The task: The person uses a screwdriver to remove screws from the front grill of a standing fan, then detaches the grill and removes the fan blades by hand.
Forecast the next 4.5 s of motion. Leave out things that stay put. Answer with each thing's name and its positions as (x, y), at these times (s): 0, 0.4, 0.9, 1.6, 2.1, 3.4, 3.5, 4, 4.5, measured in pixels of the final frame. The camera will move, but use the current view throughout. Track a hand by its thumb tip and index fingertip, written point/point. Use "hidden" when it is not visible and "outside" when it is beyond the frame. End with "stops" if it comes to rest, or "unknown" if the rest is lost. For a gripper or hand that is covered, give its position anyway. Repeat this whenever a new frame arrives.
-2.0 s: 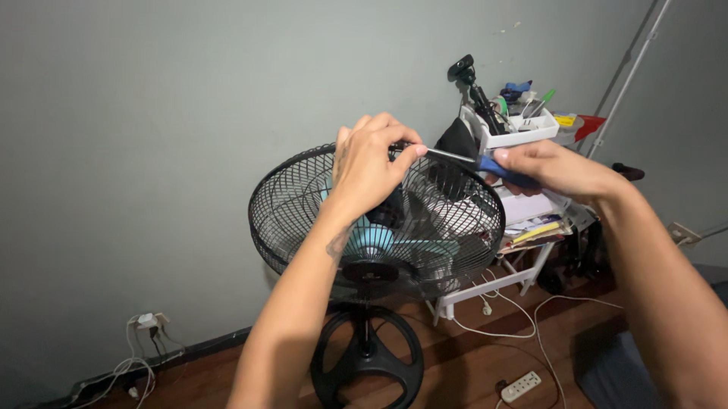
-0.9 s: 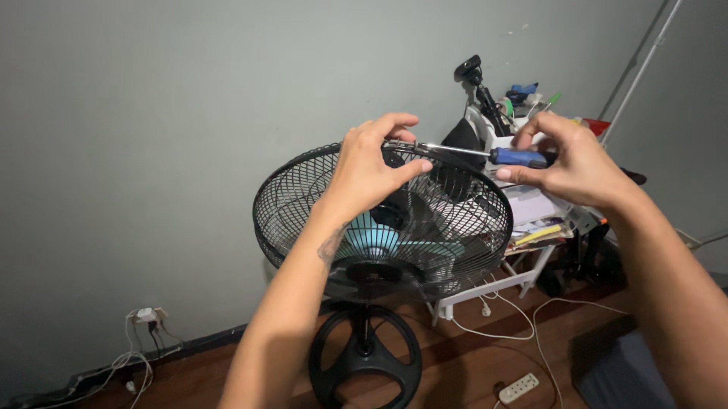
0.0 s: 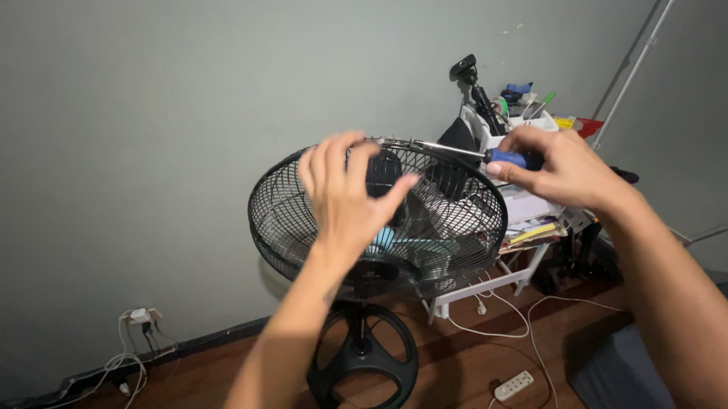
blue-handled screwdriver: (489, 156) (491, 156) (492, 150) (491, 149) (490, 147) (408, 127) (402, 129) (426, 117) (485, 152)
left hand: (415, 181)/(375, 149) (393, 213)/(374, 168) (392, 205)/(369, 161) (391, 200)/(380, 161) (389, 199)/(383, 161) (390, 201)/(379, 176) (388, 202)/(379, 178) (387, 202)/(378, 172) (386, 207)/(372, 136)
right hand: (494, 172)/(506, 157) (499, 172)/(503, 152) (497, 167)/(510, 148) (493, 160)/(509, 145) (490, 164)/(507, 143) (395, 147)/(417, 134) (394, 142)/(417, 131) (410, 140)/(421, 129) (493, 167)/(493, 151)

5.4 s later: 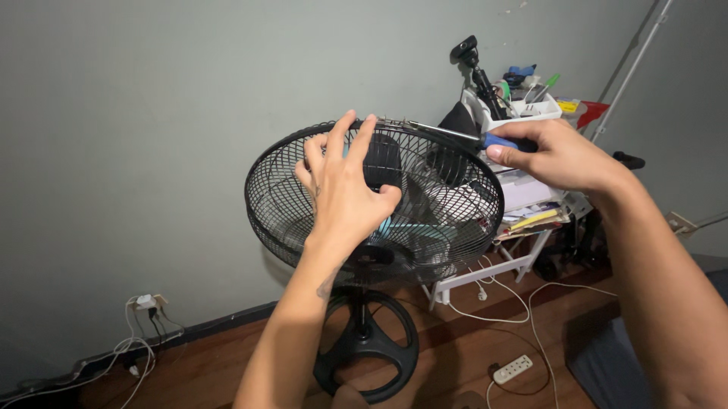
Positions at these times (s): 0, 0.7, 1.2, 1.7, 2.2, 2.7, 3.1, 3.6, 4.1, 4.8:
blue-handled screwdriver: (483, 140) (481, 133) (485, 131) (487, 130) (489, 127) (491, 128) stops
right hand: (489, 155)/(483, 139) (489, 152)/(492, 129) (491, 154)/(511, 125) (501, 153)/(521, 127) (492, 148)/(505, 118) (492, 158)/(501, 112) (499, 147)/(510, 117) (496, 142)/(517, 119) (498, 144)/(507, 111) (497, 140)/(516, 104)

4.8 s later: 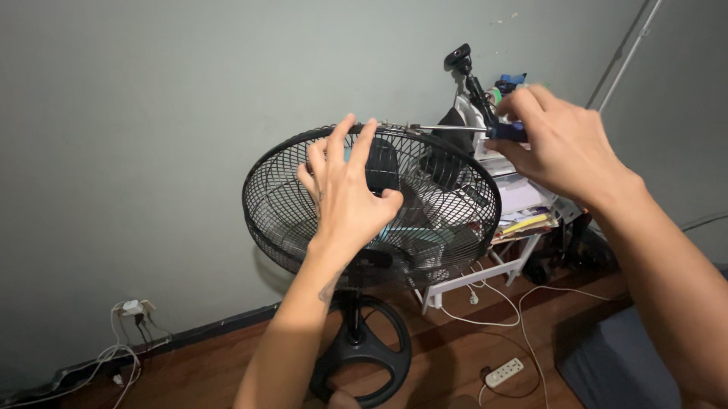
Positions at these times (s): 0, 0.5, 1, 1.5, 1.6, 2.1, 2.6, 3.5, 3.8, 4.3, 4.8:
blue-handled screwdriver: (488, 131) (467, 156) (491, 159) (405, 108) (407, 102) (413, 98) (416, 106) (474, 277) (525, 330) outside outside
black wire front fan grill: (369, 229) (368, 230) (368, 226) (372, 226) (373, 225) (369, 229) (347, 277) (363, 306) (438, 333) outside outside
left hand: (389, 198)/(372, 125) (386, 199)/(373, 129) (385, 198)/(380, 146) (386, 199)/(385, 146) (386, 200)/(385, 147) (390, 213)/(387, 158) (377, 247)/(381, 189) (386, 299)/(371, 238) (438, 347)/(423, 288) outside (688, 408)/(689, 404)
right hand: (490, 144)/(507, 110) (453, 172)/(460, 160) (452, 165)/(465, 141) (396, 127)/(407, 120) (402, 124)/(404, 116) (403, 123)/(406, 113) (400, 122)/(413, 112) (461, 305)/(462, 283) (524, 349)/(520, 319) outside outside

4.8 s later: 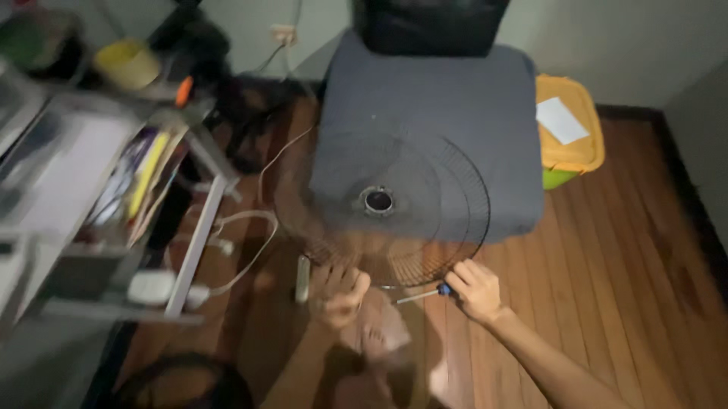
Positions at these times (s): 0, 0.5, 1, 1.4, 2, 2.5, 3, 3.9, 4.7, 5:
blue-handled screwdriver: (438, 292) (432, 204) (436, 225) (343, 280) outside outside outside (417, 176) (405, 174) (409, 152)
black wire front fan grill: (380, 204) (402, 146) (404, 131) stops
left hand: (359, 286)/(357, 282) (376, 214)/(378, 207) (386, 230)/(379, 201) (334, 275)/(328, 258) outside outside outside (392, 244)/(383, 220) (373, 243)/(368, 224) (358, 251)/(352, 231)
right hand: (445, 290)/(450, 282) (441, 211)/(440, 202) (449, 233)/(440, 215) (341, 289)/(338, 279) outside outside outside (426, 195)/(432, 184) (418, 192)/(420, 177) (429, 195)/(428, 178)

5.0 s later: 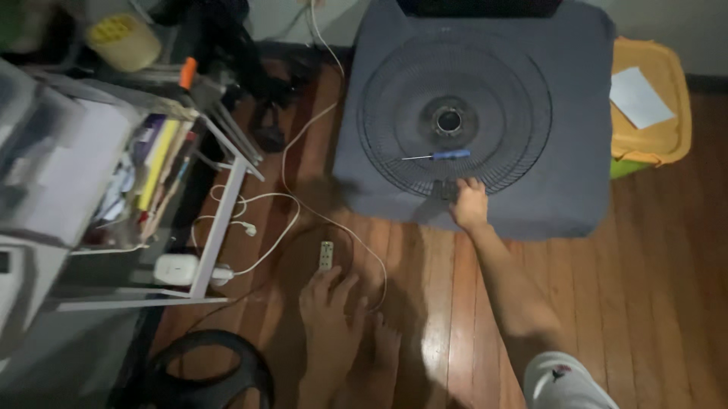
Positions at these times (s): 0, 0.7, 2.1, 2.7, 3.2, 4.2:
left hand: (360, 302)/(353, 280) outside outside outside outside outside
right hand: (454, 204)/(454, 184) outside outside outside outside outside

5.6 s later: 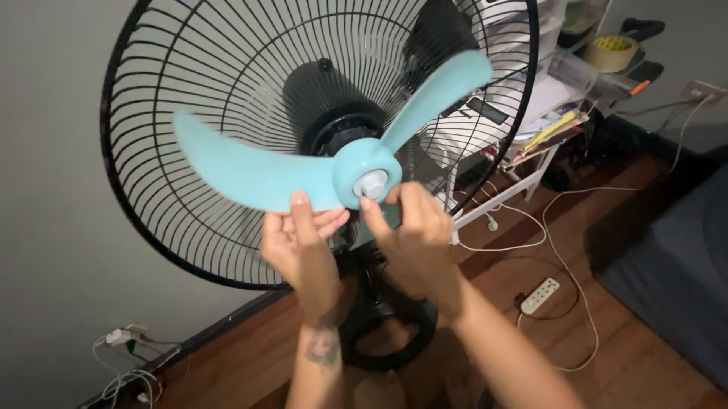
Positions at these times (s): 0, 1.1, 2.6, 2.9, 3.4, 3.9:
light blue fan blades: (365, 173) (368, 176) (397, 171) (395, 168) (388, 165) (380, 170)
black standing fan with rear grill: (337, 123) (330, 131) (373, 122) (389, 109) (393, 101) (404, 109)
small white blade cap: (372, 185) (376, 187) (402, 182) (391, 182) (376, 183) (365, 185)
left hand: (296, 195)/(308, 189) (308, 217)/(316, 204) (412, 182)/(392, 200) (411, 178)/(387, 195) (391, 180)/(368, 195) (376, 174)/(359, 189)
right hand: (367, 203)/(390, 201) (380, 176)/(368, 206) (462, 143)/(470, 127) (463, 134)/(473, 122) (454, 143)/(464, 132) (447, 151)/(457, 144)

